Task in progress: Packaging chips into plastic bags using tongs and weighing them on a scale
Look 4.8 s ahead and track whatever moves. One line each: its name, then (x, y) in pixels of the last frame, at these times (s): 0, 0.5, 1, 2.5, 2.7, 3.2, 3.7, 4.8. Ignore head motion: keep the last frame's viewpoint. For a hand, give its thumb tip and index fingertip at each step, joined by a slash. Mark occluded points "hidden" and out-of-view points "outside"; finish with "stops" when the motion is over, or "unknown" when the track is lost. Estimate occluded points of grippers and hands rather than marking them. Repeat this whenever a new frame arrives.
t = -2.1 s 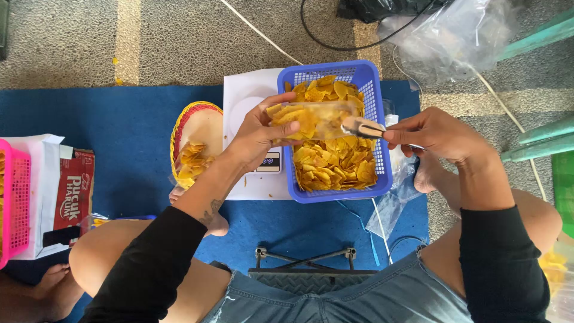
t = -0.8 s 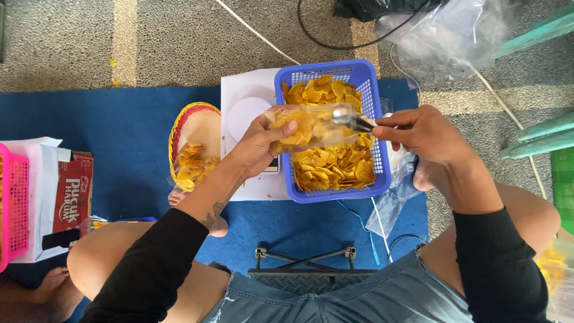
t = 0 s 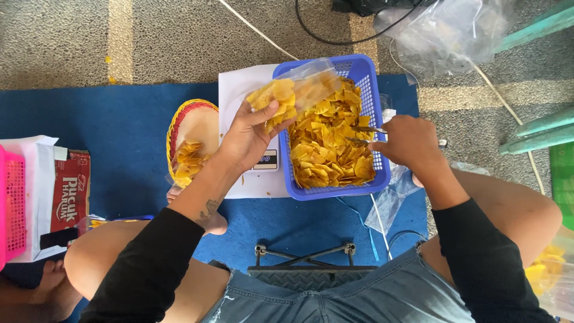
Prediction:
clear plastic bag of chips: (291, 91) (284, 90) (290, 100) (320, 132) (320, 134) (294, 98) (288, 89) (285, 91)
metal tongs: (393, 137) (393, 140) (403, 115) (370, 145) (367, 148) (387, 128) (379, 127) (360, 122)
left hand: (279, 99)/(272, 88) (274, 95)/(263, 89) (279, 107)/(276, 93) (307, 136)/(300, 113) (309, 140)/(300, 115) (287, 103)/(280, 89) (281, 94)/(275, 79) (280, 94)/(271, 81)
right hand: (371, 145)/(383, 131) (375, 144)/(392, 141) (403, 121)/(400, 122) (376, 150)/(369, 144) (371, 153)/(363, 145) (383, 132)/(380, 123) (360, 129)/(365, 121) (338, 128)/(335, 118)

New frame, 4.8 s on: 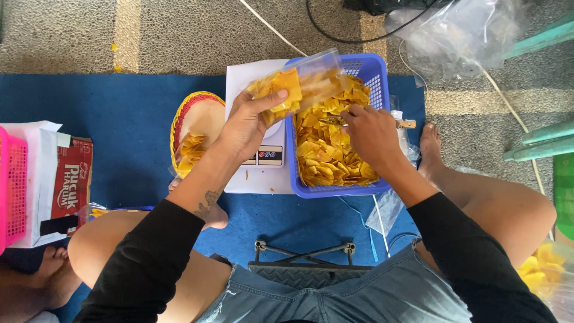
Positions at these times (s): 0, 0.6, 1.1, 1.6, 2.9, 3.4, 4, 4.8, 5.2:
clear plastic bag of chips: (296, 87) (295, 87) (295, 88) (316, 104) (322, 125) (301, 93) (296, 88) stops
metal tongs: (368, 122) (361, 118) (403, 103) (389, 121) (369, 136) (403, 126) (392, 139) (395, 140) (402, 132)
left hand: (292, 90)/(282, 76) (292, 89)/(282, 76) (292, 92)/(284, 79) (308, 108)/(302, 90) (316, 132)/(307, 109) (300, 101)/(290, 84) (295, 88)/(287, 78) stops
right hand: (345, 127)/(343, 116) (343, 127)/(335, 116) (398, 103)/(398, 91) (386, 125)/(382, 112) (365, 137)/(360, 127) (383, 134)/(388, 116) (366, 151)/(366, 129) (374, 150)/(377, 137) (382, 133)/(383, 124)

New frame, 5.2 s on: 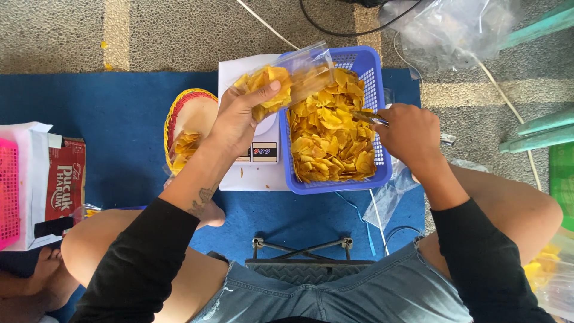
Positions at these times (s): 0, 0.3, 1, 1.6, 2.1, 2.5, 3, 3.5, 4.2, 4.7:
clear plastic bag of chips: (284, 83) (283, 83) (297, 89) (310, 109) (312, 112) (315, 115) (314, 112) (297, 89) (293, 85) (296, 93)
metal tongs: (397, 126) (400, 120) (412, 103) (396, 121) (384, 124) (376, 133) (374, 130) (390, 129) (380, 137) (415, 109)
left hand: (285, 81)/(277, 73) (285, 81)/(277, 72) (288, 97)/(289, 83) (303, 115)/(304, 95) (303, 112)/(309, 96) (310, 121)/(305, 103) (314, 121)/(308, 103) (293, 91)/(289, 76) (289, 87)/(283, 72) (289, 100)/(283, 84)
right hand: (377, 127)/(378, 118) (382, 120)/(387, 110) (409, 111)/(404, 95) (392, 129)/(383, 117) (385, 135)/(376, 117) (375, 142)/(369, 122) (371, 139)/(367, 118) (371, 138)/(370, 123) (360, 142)/(362, 132) (413, 114)/(408, 109)

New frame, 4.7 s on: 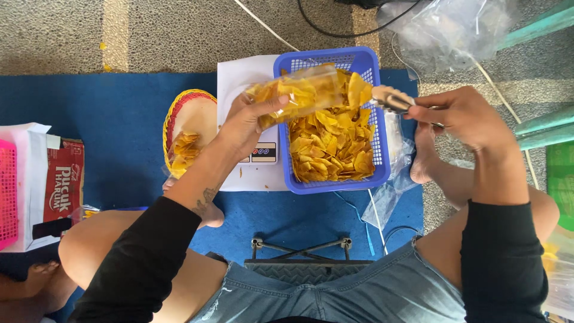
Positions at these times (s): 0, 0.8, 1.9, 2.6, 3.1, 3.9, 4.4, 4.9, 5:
clear plastic bag of chips: (294, 93) (311, 118) (292, 96) (304, 122) (362, 127) (355, 143) (317, 154) (301, 110) (290, 103)
metal tongs: (413, 109) (400, 124) (398, 117) (326, 140) stops
left hand: (288, 101)/(281, 85) (303, 121)/(295, 103) (287, 101)/(288, 85) (294, 118)/(295, 112) (262, 163)/(252, 145) (242, 171)/(251, 155) (321, 174)/(326, 121) (296, 111)/(292, 109) (285, 102)/(277, 105)
right hand: (411, 114)/(406, 110) (398, 130)/(391, 127) (396, 115)/(389, 105) (329, 145)/(333, 102) (371, 119)/(382, 129) (367, 132)/(381, 142) (326, 157)/(332, 150) (322, 126)/(324, 112) (325, 131)/(329, 113)

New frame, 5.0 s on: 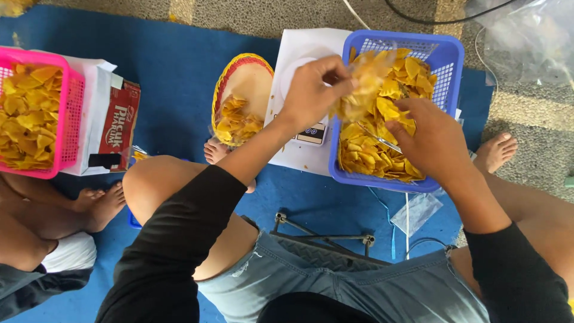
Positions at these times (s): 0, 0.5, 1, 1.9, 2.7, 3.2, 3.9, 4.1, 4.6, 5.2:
clear plastic bag of chips: (361, 85) (338, 67) (337, 66) (302, 59) (300, 67) (301, 67) (298, 85) stops
left hand: (356, 84)/(346, 85) (331, 58)/(321, 70) (331, 58)/(325, 68) (293, 56)/(287, 65) (287, 67)/(285, 69) (286, 69)/(285, 70) (286, 89)/(275, 89) (284, 81)/(263, 85) (276, 73)/(250, 81) (272, 84)/(271, 87)
right hand: (389, 123)/(397, 104) (378, 164)/(382, 139) (384, 167)/(387, 139) (383, 166)/(387, 139) (382, 166)/(385, 136) (382, 166)/(385, 137) (383, 162)/(386, 141) (383, 162)/(386, 141) (384, 163)/(387, 140) (389, 153)/(397, 133)

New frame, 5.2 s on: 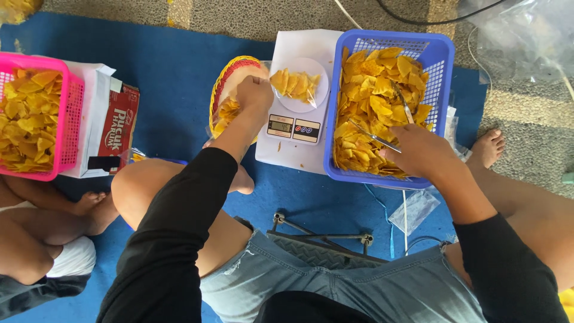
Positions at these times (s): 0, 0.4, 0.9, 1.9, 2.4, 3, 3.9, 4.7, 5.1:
clear plastic bag of chips: (293, 85) (293, 82) (364, 87) (344, 80) (326, 85) (345, 95) (333, 90) (297, 75) (304, 84)
metal tongs: (395, 128) (395, 128) (394, 128) (393, 126) (409, 106) (405, 111) (416, 101) (437, 126) (436, 125)
left hand: (267, 84)/(267, 88) (266, 74)/(266, 75) (354, 79)/(354, 81) (341, 108)/(328, 66) (316, 107)/(316, 71) (336, 114)/(339, 83) (330, 111)/(325, 79) (295, 95)/(286, 71) (308, 100)/(293, 73)
right hand: (383, 150)/(391, 130) (381, 145)/(390, 127) (358, 130)/(412, 64) (375, 153)/(404, 110) (408, 128)/(418, 103) (405, 119)/(406, 103) (416, 111)/(418, 96) (435, 131)/(445, 139) (435, 131)/(447, 138)

